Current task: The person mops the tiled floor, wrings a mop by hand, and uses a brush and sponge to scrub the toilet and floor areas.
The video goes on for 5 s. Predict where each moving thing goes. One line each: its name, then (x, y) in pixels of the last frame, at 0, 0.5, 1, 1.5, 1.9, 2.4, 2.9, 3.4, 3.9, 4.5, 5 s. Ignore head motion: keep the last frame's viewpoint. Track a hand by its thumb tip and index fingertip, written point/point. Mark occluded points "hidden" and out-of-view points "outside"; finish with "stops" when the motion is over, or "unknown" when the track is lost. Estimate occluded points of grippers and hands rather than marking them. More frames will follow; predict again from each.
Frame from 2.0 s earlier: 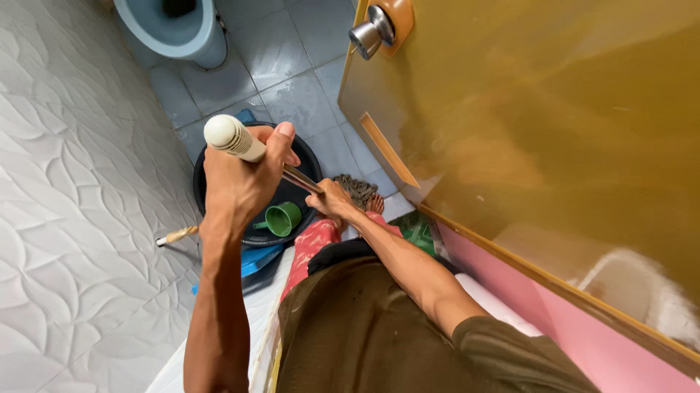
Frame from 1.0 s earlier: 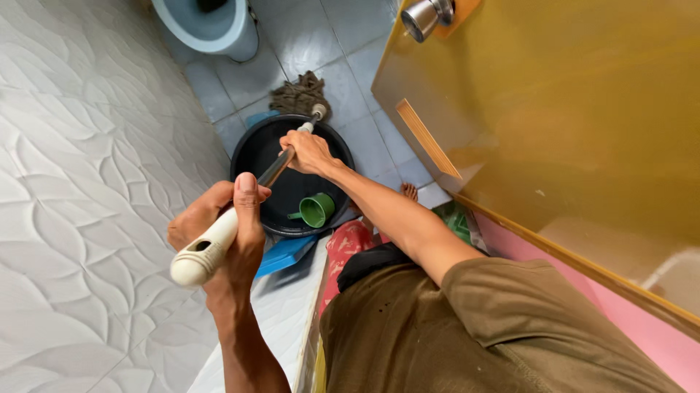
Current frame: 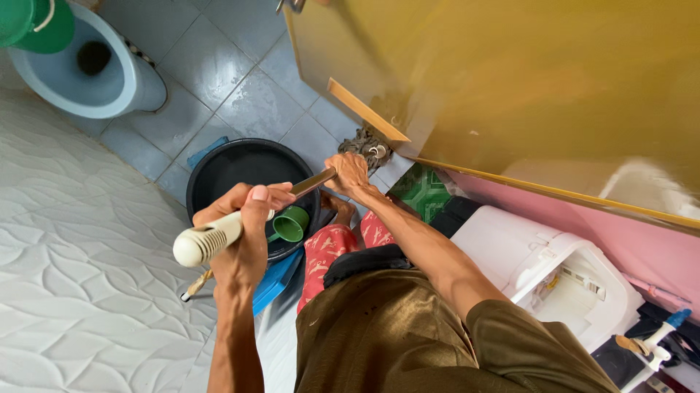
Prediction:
string mop with metal handle: (310, 183) (275, 152) (239, 116) (208, 90) (193, 38) (185, 170) (179, 250) (150, 290) (145, 278) (277, 306) (339, 283)
left hand: (261, 185)/(279, 204) (214, 184)/(238, 189) (147, 154)/(183, 157) (111, 133)/(141, 134) (152, 79)/(170, 72) (48, 253)/(113, 246) (45, 391)/(94, 367) outside outside/(137, 381) outside outside
right hand: (327, 176)/(336, 175) (291, 130)/(298, 129) (277, 94)/(276, 89) (248, 80)/(241, 74) (220, 25)/(207, 21) (224, 146)/(221, 138) (224, 203)/(223, 197) (171, 240)/(166, 236) (160, 225)/(149, 221) (290, 250)/(276, 250) (317, 219)/(319, 226)

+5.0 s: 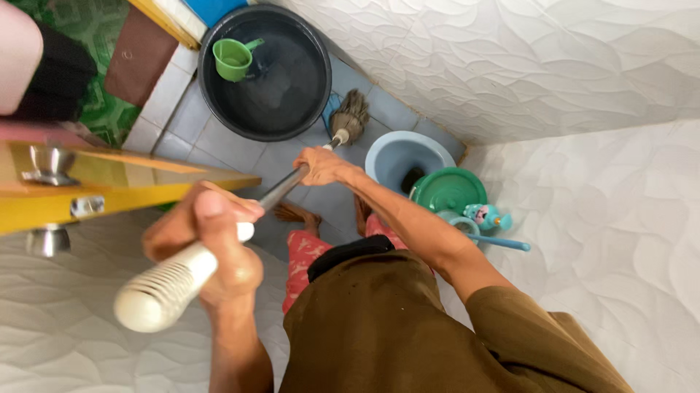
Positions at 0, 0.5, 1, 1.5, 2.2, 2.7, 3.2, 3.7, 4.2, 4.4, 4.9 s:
string mop with metal handle: (284, 188) (295, 180) (291, 114) (300, 132) (358, 129) (316, 153) (326, 179) (219, 180) (205, 149) (195, 133) (181, 138)
yellow door: (109, 183) (109, 183) (142, 136) (32, 198) stops
left hand: (217, 192)/(246, 217) (236, 162)/(250, 168) (227, 117)/(191, 95) (302, 191)/(285, 164) (360, 136)/(351, 152) (326, 162)/(316, 153) (323, 181)/(321, 175) (259, 196)/(248, 187) (221, 122)/(230, 146) (236, 119)/(247, 146) (208, 117)/(224, 141)
right hand: (303, 178)/(297, 162) (290, 191)/(291, 180) (277, 152)/(285, 153) (283, 95)/(286, 96) (455, 39)/(467, 47) (343, 135)/(321, 134) (381, 169)/(367, 155) (256, 210)/(252, 197) (174, 136)/(166, 134) (81, 76)/(64, 65) (67, 84)/(67, 92)

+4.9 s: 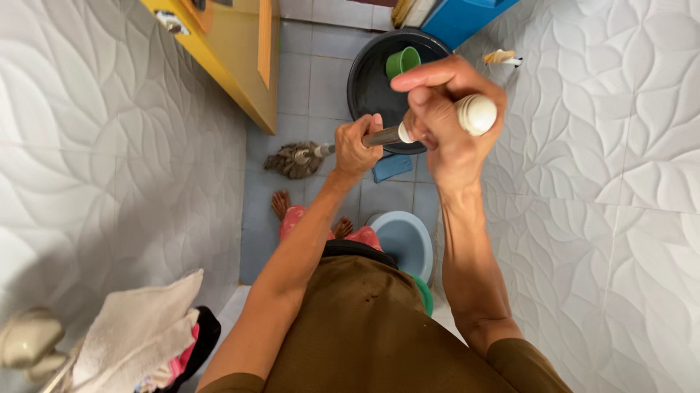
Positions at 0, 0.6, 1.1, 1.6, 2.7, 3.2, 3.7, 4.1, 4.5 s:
string mop with metal handle: (381, 136) (335, 133) (331, 141) (390, 150) (500, 272) (553, 300) (564, 290) (570, 300) (570, 300)
left hand: (381, 115)/(368, 137) (373, 148)/(368, 140) (361, 162)/(356, 161) (419, 196)/(415, 182) (510, 288)/(519, 273) (607, 356)/(610, 341) (599, 338)/(605, 325) (562, 308)/(555, 307) (527, 294)/(521, 294)
right hand: (420, 87)/(409, 88) (335, 206)/(320, 185) (339, 186)/(331, 170) (410, 206)/(398, 202) (629, 343)/(624, 339) outside outside/(688, 383) (588, 358)/(579, 355) (488, 344)/(484, 340)

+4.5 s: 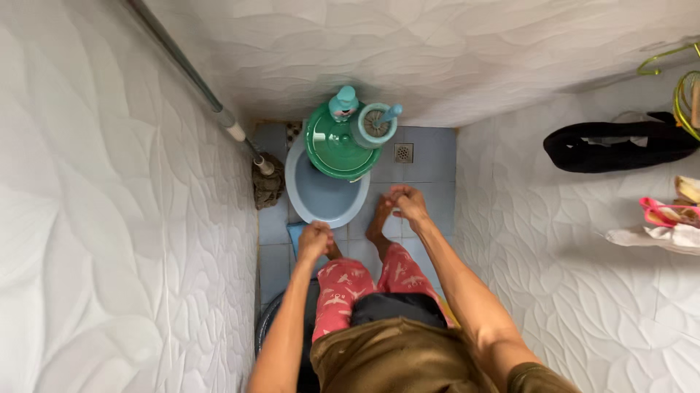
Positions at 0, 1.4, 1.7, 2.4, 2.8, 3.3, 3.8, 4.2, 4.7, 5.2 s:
turquoise cleaner bottle: (343, 105) (308, 152) (281, 201) (256, 239) (253, 233) (253, 211) stops
blue toilet brush in holder: (375, 123) (391, 144) (328, 180) (251, 217) (259, 207) (265, 200) (265, 207) stops
green bucket with lid: (341, 142) (341, 142) (341, 142) (341, 142) (341, 142) (341, 142) (341, 142) (341, 142) (390, 136) (431, 159)
left hand: (324, 232)/(327, 229) (329, 155)/(313, 146) (296, 202)/(277, 199) (262, 238)/(249, 242) (259, 233)/(249, 236) (258, 214)/(245, 215) (252, 233)/(249, 229) (266, 186)/(272, 184) (365, 173)/(365, 173) (395, 176)/(394, 175)
right hand: (397, 199)/(394, 192) (380, 166)/(405, 127) (324, 204)/(335, 157) (258, 231)/(250, 201) (259, 220)/(259, 194) (264, 212)/(271, 188) (276, 238)/(271, 221) (348, 152)/(350, 144) (416, 166)/(418, 159) (446, 170)/(448, 171)

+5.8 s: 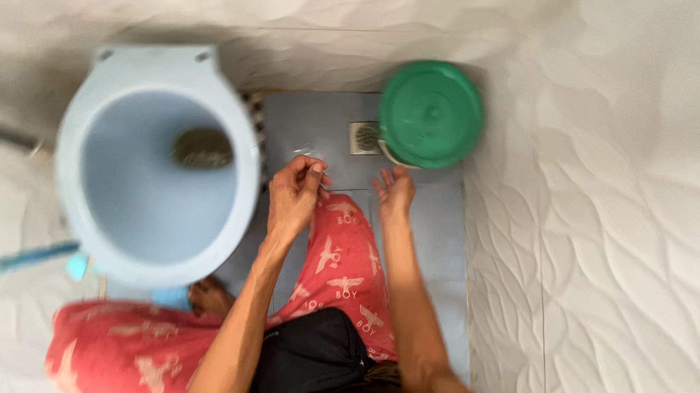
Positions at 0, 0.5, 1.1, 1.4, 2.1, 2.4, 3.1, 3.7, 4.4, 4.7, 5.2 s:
string mop with metal handle: (20, 140) (20, 140) (20, 140) (20, 140) (20, 140) (20, 140) (20, 140) (48, 106) (11, 123) outside outside
turquoise cleaner bottle: (81, 265) (81, 265) (81, 265) (81, 265) (81, 265) (81, 265) (102, 235) (102, 119) (93, 118) (118, 143) (118, 143)
blue toilet brush in holder: (38, 257) (38, 257) (61, 250) outside outside outside stops
left hand: (318, 168)/(326, 171) outside (119, 240)/(144, 250) (98, 228)/(120, 235) (106, 129)/(124, 130) (119, 155)/(133, 153) (33, 277)/(35, 267) (25, 106)/(20, 109) outside outside outside
right hand: (398, 166)/(400, 164) (26, 237)/(19, 235) (57, 246)/(73, 231) (12, 229)/(20, 220) (61, 115)/(59, 108) (53, 82)/(67, 57) (69, 235)/(56, 228) (67, 122)/(55, 105) (34, 124)/(28, 102) outside outside

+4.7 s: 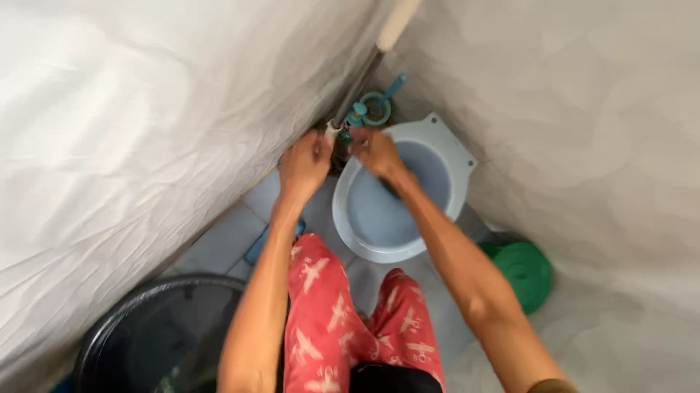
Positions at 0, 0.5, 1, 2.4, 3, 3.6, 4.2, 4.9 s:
green water dipper: hidden outside outside outside outside (172, 373) (182, 360) (236, 287)
left hand: (328, 141)/(322, 148) outside outside outside outside outside outside (211, 310)/(196, 279)
right hand: (354, 150)/(356, 135) outside outside outside outside (202, 364)/(199, 341) (203, 366)/(214, 360) (241, 294)/(234, 310)

